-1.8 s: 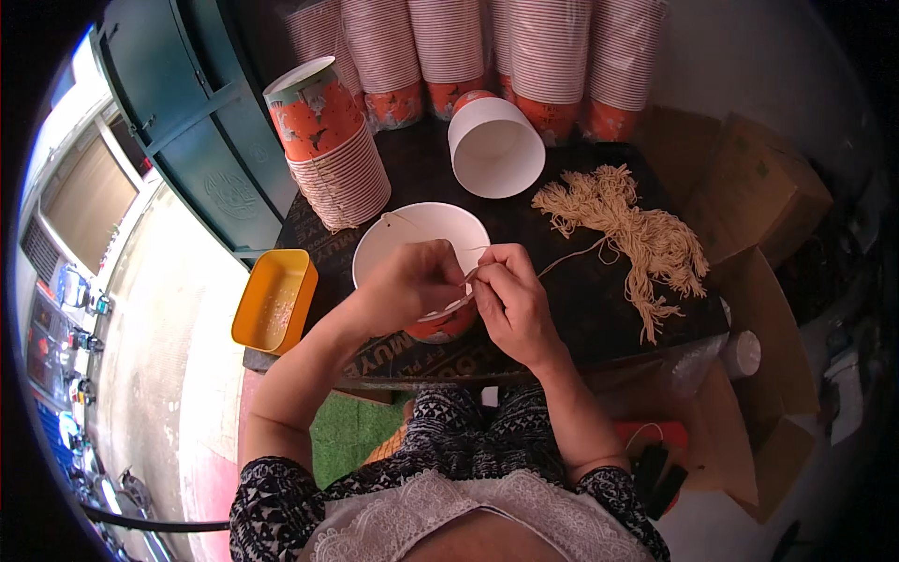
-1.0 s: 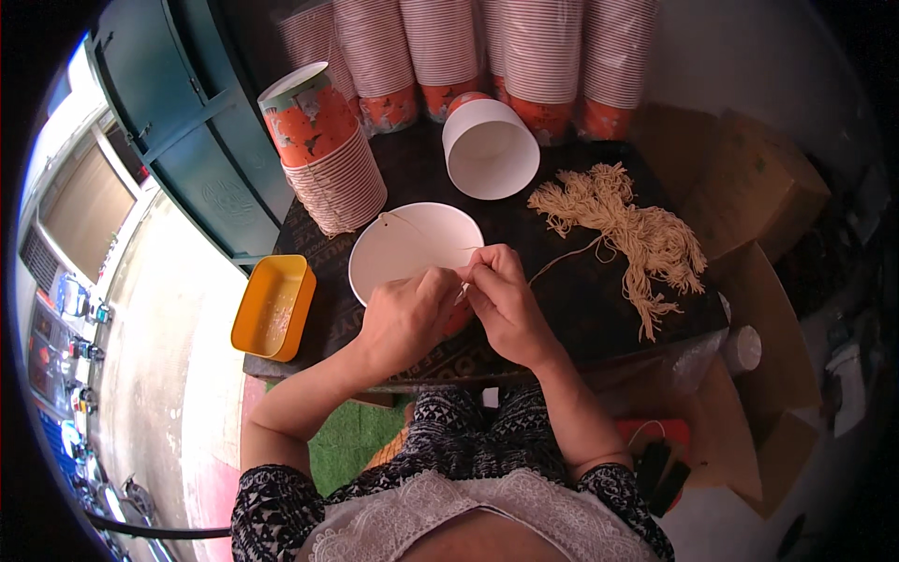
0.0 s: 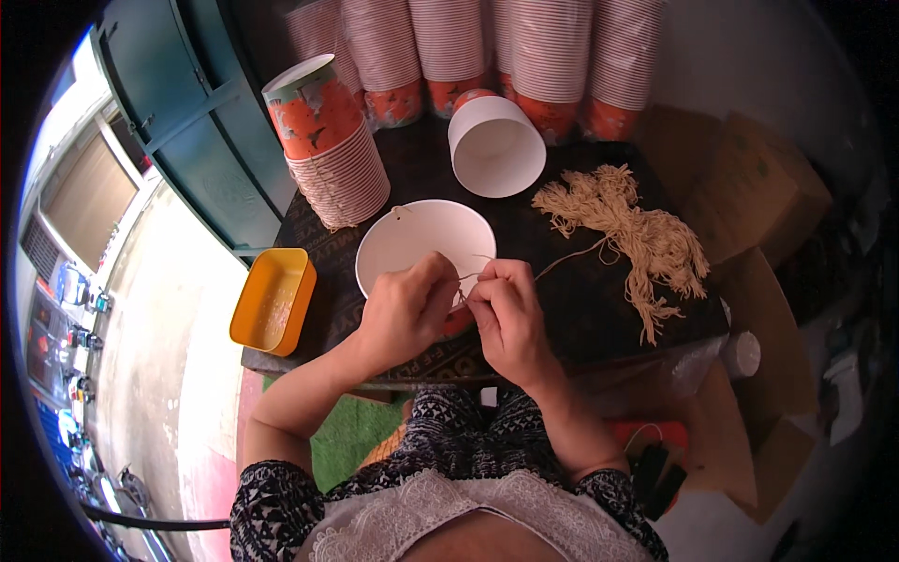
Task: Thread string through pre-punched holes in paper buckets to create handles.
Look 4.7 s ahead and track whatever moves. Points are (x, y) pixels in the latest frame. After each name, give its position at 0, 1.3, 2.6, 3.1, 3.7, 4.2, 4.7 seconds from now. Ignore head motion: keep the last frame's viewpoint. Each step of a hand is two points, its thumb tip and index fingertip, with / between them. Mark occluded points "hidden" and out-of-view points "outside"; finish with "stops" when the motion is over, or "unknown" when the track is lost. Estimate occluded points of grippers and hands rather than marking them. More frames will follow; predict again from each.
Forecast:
orange Halloween paper bucket: (426, 256) (426, 258) (425, 256) (426, 255) (431, 259) (434, 268) (426, 231)
piece of beige string: (469, 270) (456, 264) (456, 256) (469, 284) (486, 241) (479, 247) (516, 269)
left hand: (450, 288)/(447, 284) (449, 307)/(445, 300) (457, 310)/(456, 296) (450, 305)/(447, 301) (444, 312)/(445, 311) (382, 281)/(385, 264) (398, 321)/(384, 306)
right hand: (471, 300)/(477, 296) (472, 294)/(477, 290) (469, 297)/(469, 297) (484, 280)/(487, 275) (499, 262)/(510, 268) (475, 297)/(480, 277) (499, 271)/(490, 286)

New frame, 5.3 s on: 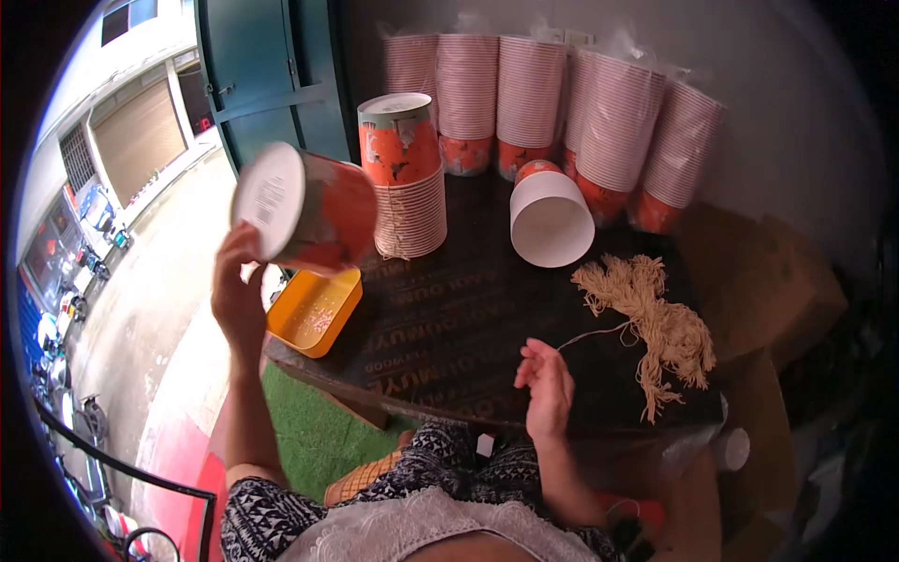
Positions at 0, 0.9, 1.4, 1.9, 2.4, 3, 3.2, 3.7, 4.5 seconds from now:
orange Halloween paper bucket: (305, 208) (342, 83) (382, 96) (393, 116) (399, 125) stops
piece of beige string: (457, 246) (348, 146) (370, 163) (392, 179) (393, 187) stops
left hand: (262, 262)/(254, 249) (294, 74)/(293, 69) (341, 75)/(343, 71) (358, 90)/(358, 86) (361, 97)/(364, 91) (370, 97)/(369, 94) stops
right hand: (553, 357)/(530, 342) (570, 376)/(552, 379) (557, 382)/(546, 384) (553, 384)/(544, 385) unknown

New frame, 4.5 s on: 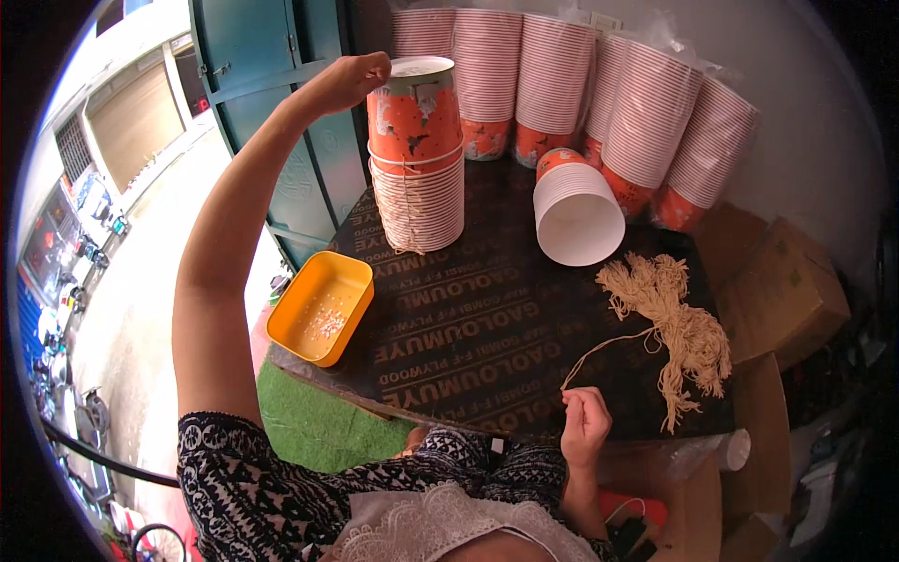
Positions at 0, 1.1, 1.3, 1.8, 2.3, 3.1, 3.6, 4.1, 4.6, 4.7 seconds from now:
orange Halloween paper bucket: (416, 112) (413, 122) (404, 125) (419, 128) (414, 132) (418, 119) stops
orange Halloween paper bucket: (580, 225) (580, 225) (580, 225) (580, 225) (580, 225) (580, 225) (574, 225) (575, 247) (550, 315) (543, 330)
left hand: (385, 78)/(382, 75) (442, 84)/(462, 73) (432, 90)/(458, 78) (463, 93)/(449, 70) (451, 108)/(447, 73) (538, 237)/(517, 226) (532, 225)/(525, 226) (527, 243)/(530, 224) (489, 347)/(515, 306) (492, 363)/(497, 338)
right hand: (574, 395)/(567, 394) (574, 395)/(567, 394) (572, 397)/(565, 394) (574, 398)/(567, 395) (572, 397)/(566, 395) (618, 260)/(629, 246) (614, 232)/(620, 233) (610, 261)/(614, 229) (595, 304)/(581, 318) (588, 304)/(574, 326)

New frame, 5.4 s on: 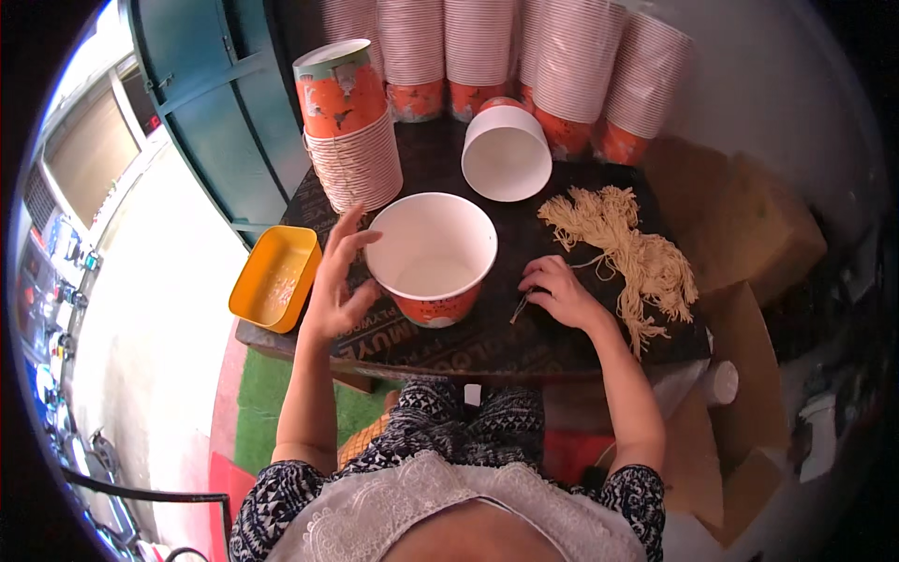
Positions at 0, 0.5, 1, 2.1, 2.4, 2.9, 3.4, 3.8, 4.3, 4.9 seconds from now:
orange Halloween paper bucket: (431, 259) (431, 259) (431, 259) (431, 259) (431, 259) (431, 259) (431, 259) (431, 259) (439, 255) (452, 272)
piece of beige string: (525, 301) (523, 308) (545, 321) (591, 329) (553, 347) (567, 325) (547, 328) (547, 329) (542, 322) (607, 295)
left hand: (367, 289)/(377, 244) (441, 350)/(451, 346) (523, 336)/(526, 318) (484, 325)/(481, 335) (474, 333)/(471, 346) (480, 369)/(476, 375) (448, 357)/(435, 379) (321, 267)/(334, 241) (380, 274)/(383, 264) (420, 250)/(434, 244)
right hand: (528, 302)/(523, 289) (524, 306)/(527, 302) (539, 321)/(547, 319) (492, 346)/(503, 349) (535, 344)/(547, 344) (489, 365)/(491, 354) (469, 380)/(475, 381) (499, 368)/(499, 370) (535, 320)/(536, 326) (528, 278)/(523, 266)

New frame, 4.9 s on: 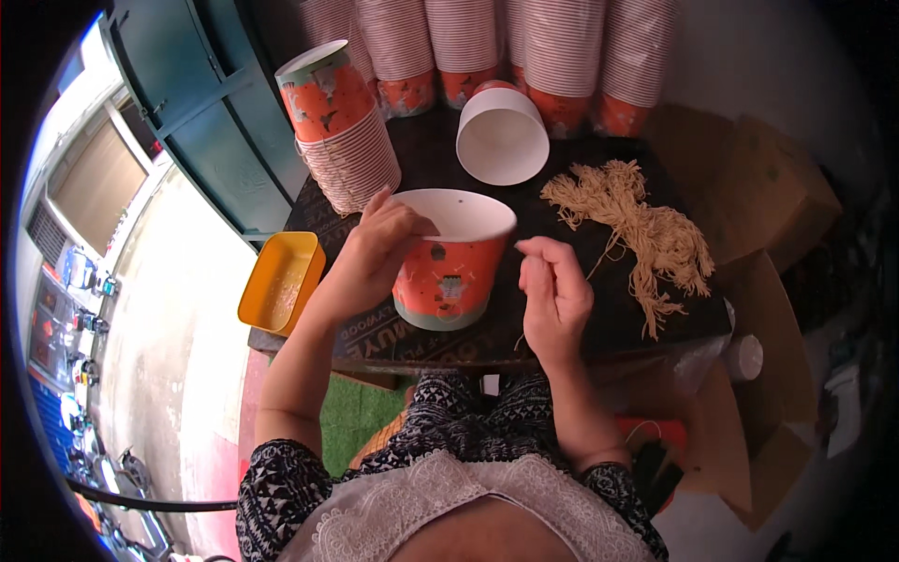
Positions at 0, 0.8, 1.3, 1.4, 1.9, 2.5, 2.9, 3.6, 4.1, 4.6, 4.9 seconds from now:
orange Halloween paper bucket: (449, 260) (444, 263) (446, 269) (447, 271) (462, 260) (467, 257) (451, 237) (433, 246) stops
piece of beige string: (596, 267) (569, 285) (562, 287) (562, 287) (545, 301) (538, 302) (569, 274) (576, 276) (555, 298) (545, 309) (544, 309)
left hand: (414, 241)/(428, 233) (453, 290)/(454, 274) (461, 307)/(457, 303) (464, 309)/(460, 303) (458, 314)/(454, 305) (448, 309)/(441, 305) (295, 265)/(293, 264) (398, 305)/(401, 260) (465, 316)/(477, 289) (459, 310)/(458, 301) (422, 279)/(421, 275)
right hand: (526, 259)/(519, 248) (495, 294)/(493, 289) (491, 303)/(487, 290) (489, 305)/(485, 293) (466, 321)/(472, 309) (458, 326)/(466, 313) (494, 283)/(497, 277) (489, 274)/(483, 262) (498, 320)/(487, 334) (472, 324)/(472, 321) (476, 317)/(483, 323)

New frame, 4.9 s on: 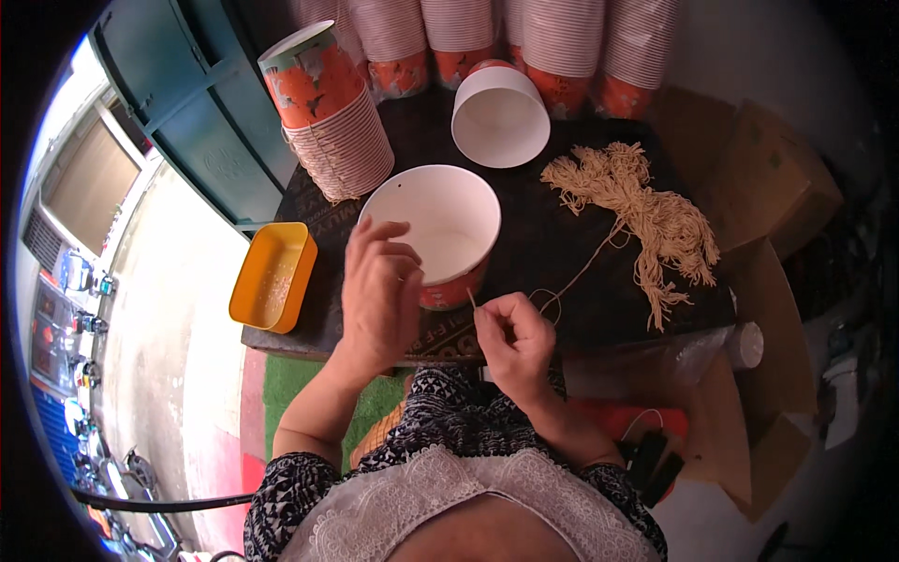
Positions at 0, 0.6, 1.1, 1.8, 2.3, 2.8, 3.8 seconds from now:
piece of beige string: (548, 302) (550, 298) (555, 296) (561, 290) (575, 281) (514, 296) (492, 244)
left hand: (416, 272)/(415, 269) (389, 263)/(386, 264) (424, 256)/(444, 228) (455, 259)/(444, 258) (480, 260)/(484, 257) (484, 256)/(483, 252) (479, 252)/(473, 245)
right hand: (475, 311)/(482, 318) (473, 300)/(481, 307) (471, 287)/(480, 291) (481, 282)/(484, 288) (496, 267)/(489, 267) (503, 243)/(495, 251) (497, 256)/(501, 246)

